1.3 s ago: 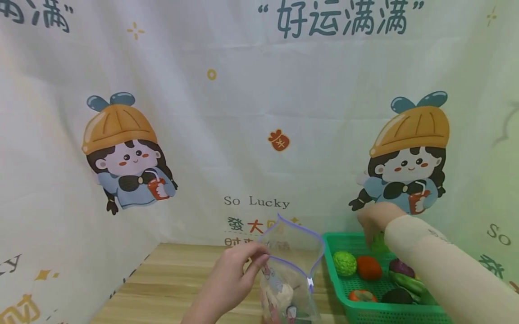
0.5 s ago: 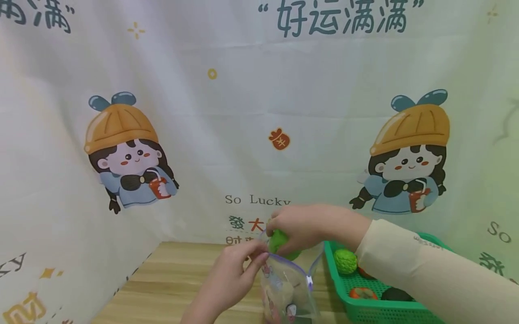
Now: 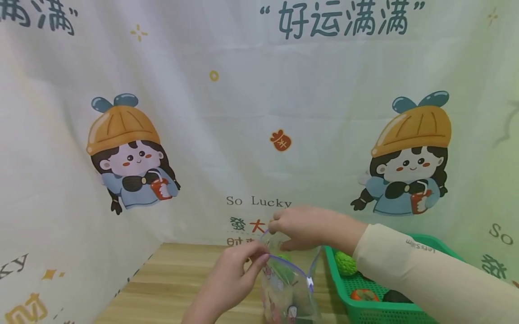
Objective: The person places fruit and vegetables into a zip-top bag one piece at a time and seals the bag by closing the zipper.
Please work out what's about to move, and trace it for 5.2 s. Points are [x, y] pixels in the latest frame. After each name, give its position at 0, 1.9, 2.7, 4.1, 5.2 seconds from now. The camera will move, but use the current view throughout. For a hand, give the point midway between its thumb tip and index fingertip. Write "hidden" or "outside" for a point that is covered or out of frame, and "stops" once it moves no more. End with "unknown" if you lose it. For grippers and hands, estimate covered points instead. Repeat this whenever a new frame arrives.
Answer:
red-orange tomato: hidden hidden [371, 268] [293, 211] [309, 306]

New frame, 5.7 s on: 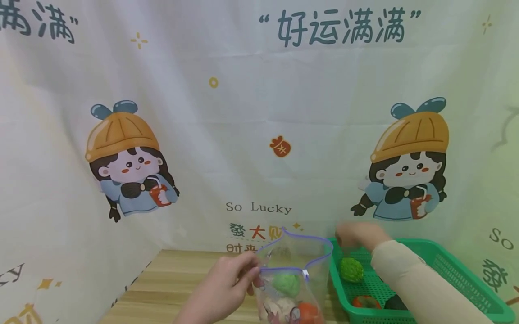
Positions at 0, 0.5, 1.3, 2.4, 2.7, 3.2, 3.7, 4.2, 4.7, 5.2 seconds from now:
clear zip-top bag with purple zipper: [291, 283] [292, 284] [293, 288] [295, 286] [298, 289] [296, 289] [297, 287] [297, 292] [298, 294] [297, 298]
bumpy green custard apple: [351, 270] [334, 261] [299, 242] outside stops
orange persimmon: [367, 303] [367, 303] [367, 303] [367, 303] [367, 303] [366, 292] [365, 280] [321, 235] [319, 241] [309, 257]
right hand: [334, 244] [344, 266] [281, 235] [307, 229] [329, 242] unknown

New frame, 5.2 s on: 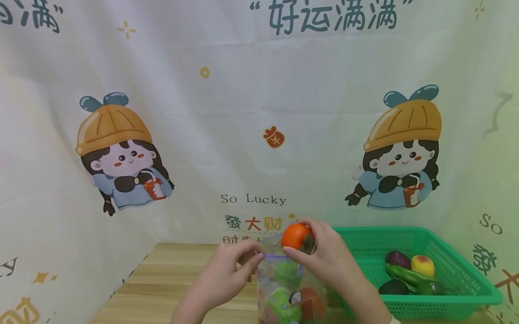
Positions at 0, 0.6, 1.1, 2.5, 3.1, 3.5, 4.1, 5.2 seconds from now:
clear zip-top bag with purple zipper: [290, 284] [290, 283] [288, 284] [278, 290] [283, 284] [280, 287] [284, 278] [284, 284]
orange persimmon: [298, 239] [297, 301] stops
left hand: [259, 252] [259, 256] [257, 255] [250, 251] [242, 240] [254, 252] [263, 240] [251, 249]
right hand: [282, 231] [286, 246] [285, 269] [278, 277] [289, 256] [287, 254] [283, 242] [289, 254]

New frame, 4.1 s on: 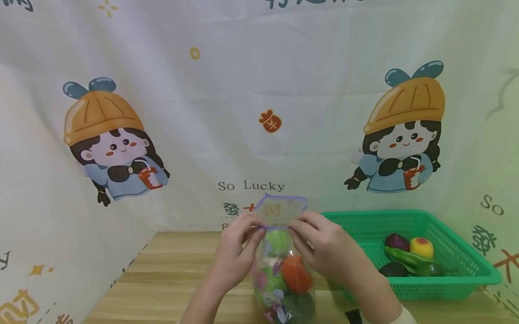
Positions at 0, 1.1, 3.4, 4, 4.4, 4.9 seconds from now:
clear zip-top bag with purple zipper: [282, 264] [282, 270] [283, 270] [284, 269] [286, 269] [284, 275]
long green pepper: [405, 257] [405, 257] hidden [356, 170] [317, 199] [283, 220]
left hand: [261, 226] [248, 236] [249, 238] [251, 244] [254, 243] [263, 231]
right hand: [280, 227] [287, 240] [353, 207] [361, 188] [327, 202] [287, 222]

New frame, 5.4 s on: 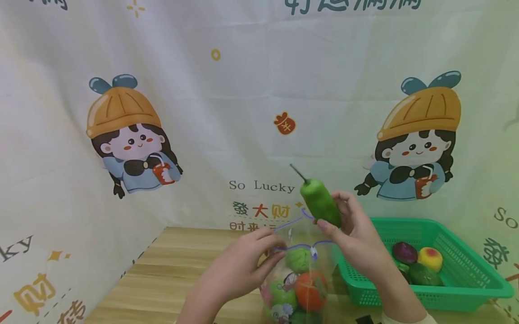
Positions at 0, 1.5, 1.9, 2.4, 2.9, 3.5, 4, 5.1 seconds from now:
long green pepper: [321, 204] [301, 259] [300, 288] [301, 298] stops
left hand: [279, 247] [280, 249] [276, 239] [276, 241] [276, 241] [268, 237] [264, 235] [256, 236]
right hand: [309, 204] [287, 253] [287, 258] [286, 264] [294, 267] [292, 256] [295, 234] [340, 221]

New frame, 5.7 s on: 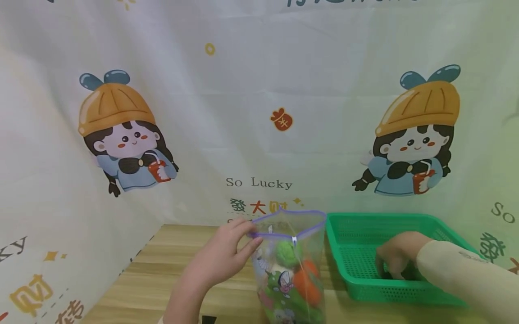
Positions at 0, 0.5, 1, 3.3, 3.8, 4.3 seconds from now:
black avocado: [381, 235] [370, 210] [300, 211] [278, 258] stops
glossy green avocado: [422, 272] [422, 272] [422, 272] hidden [348, 177] [304, 232]
left hand: [256, 235] [261, 237] [261, 236] [265, 238] stops

